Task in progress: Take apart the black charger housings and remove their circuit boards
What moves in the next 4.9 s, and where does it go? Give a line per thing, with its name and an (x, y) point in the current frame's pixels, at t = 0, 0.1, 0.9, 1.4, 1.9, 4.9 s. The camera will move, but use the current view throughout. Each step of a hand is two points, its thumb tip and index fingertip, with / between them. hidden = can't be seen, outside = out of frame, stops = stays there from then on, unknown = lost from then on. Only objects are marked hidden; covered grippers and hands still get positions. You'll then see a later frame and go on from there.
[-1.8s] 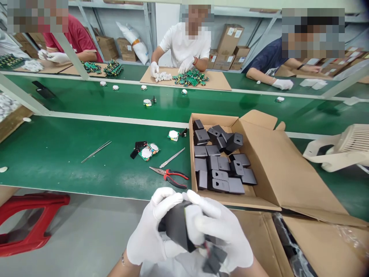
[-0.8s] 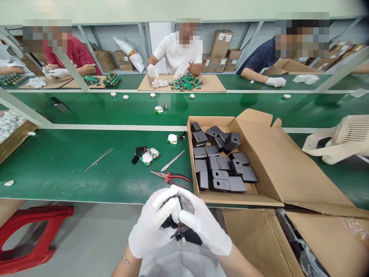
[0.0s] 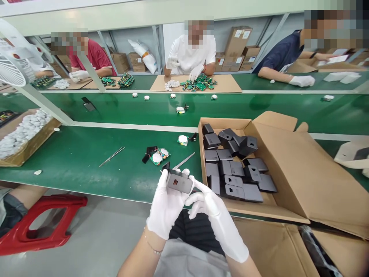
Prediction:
black charger housing: (179, 183) (180, 184) (184, 189) (184, 193) (182, 192) hidden
left hand: (169, 170)/(177, 171) (170, 171)/(179, 172) (175, 177)/(181, 173) (184, 187)/(179, 169) (191, 192)/(177, 169) unknown
right hand: (204, 190)/(190, 179) (205, 190)/(190, 180) (200, 182)/(186, 172) (196, 186)/(182, 181) (192, 195)/(180, 183) (260, 212)/(259, 168)

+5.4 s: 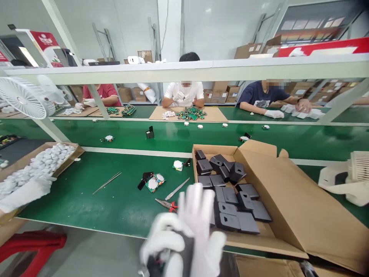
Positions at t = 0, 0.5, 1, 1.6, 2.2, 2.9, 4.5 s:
black charger housing: hidden hidden (155, 206) (160, 241) (154, 247) (148, 206) (150, 205)
right hand: (229, 228)/(223, 190) (227, 230)/(220, 196) (172, 222)/(171, 199) (159, 232)/(156, 205) (152, 257)/(146, 237) (179, 209)/(169, 197) (175, 222)/(167, 208)

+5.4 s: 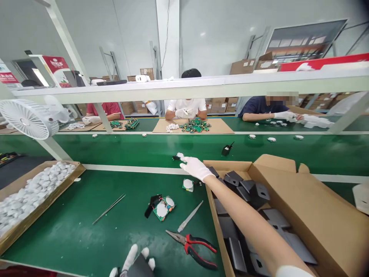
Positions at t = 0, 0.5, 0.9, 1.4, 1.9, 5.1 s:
black charger housing: hidden hidden hidden outside outside (160, 271)
circuit board with white pad and plug: (180, 156) (179, 157) (165, 188) stops
right hand: (179, 168)/(180, 163) (178, 164)/(180, 159) (179, 206)/(175, 195) outside (195, 263)/(197, 255) unknown

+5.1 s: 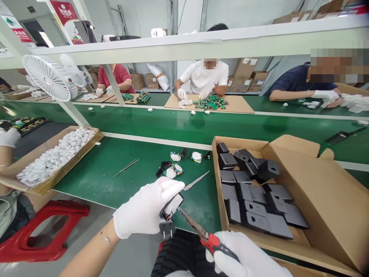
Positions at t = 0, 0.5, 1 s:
left hand: (159, 214)/(183, 194) (161, 210)/(181, 196) (161, 202)/(182, 190)

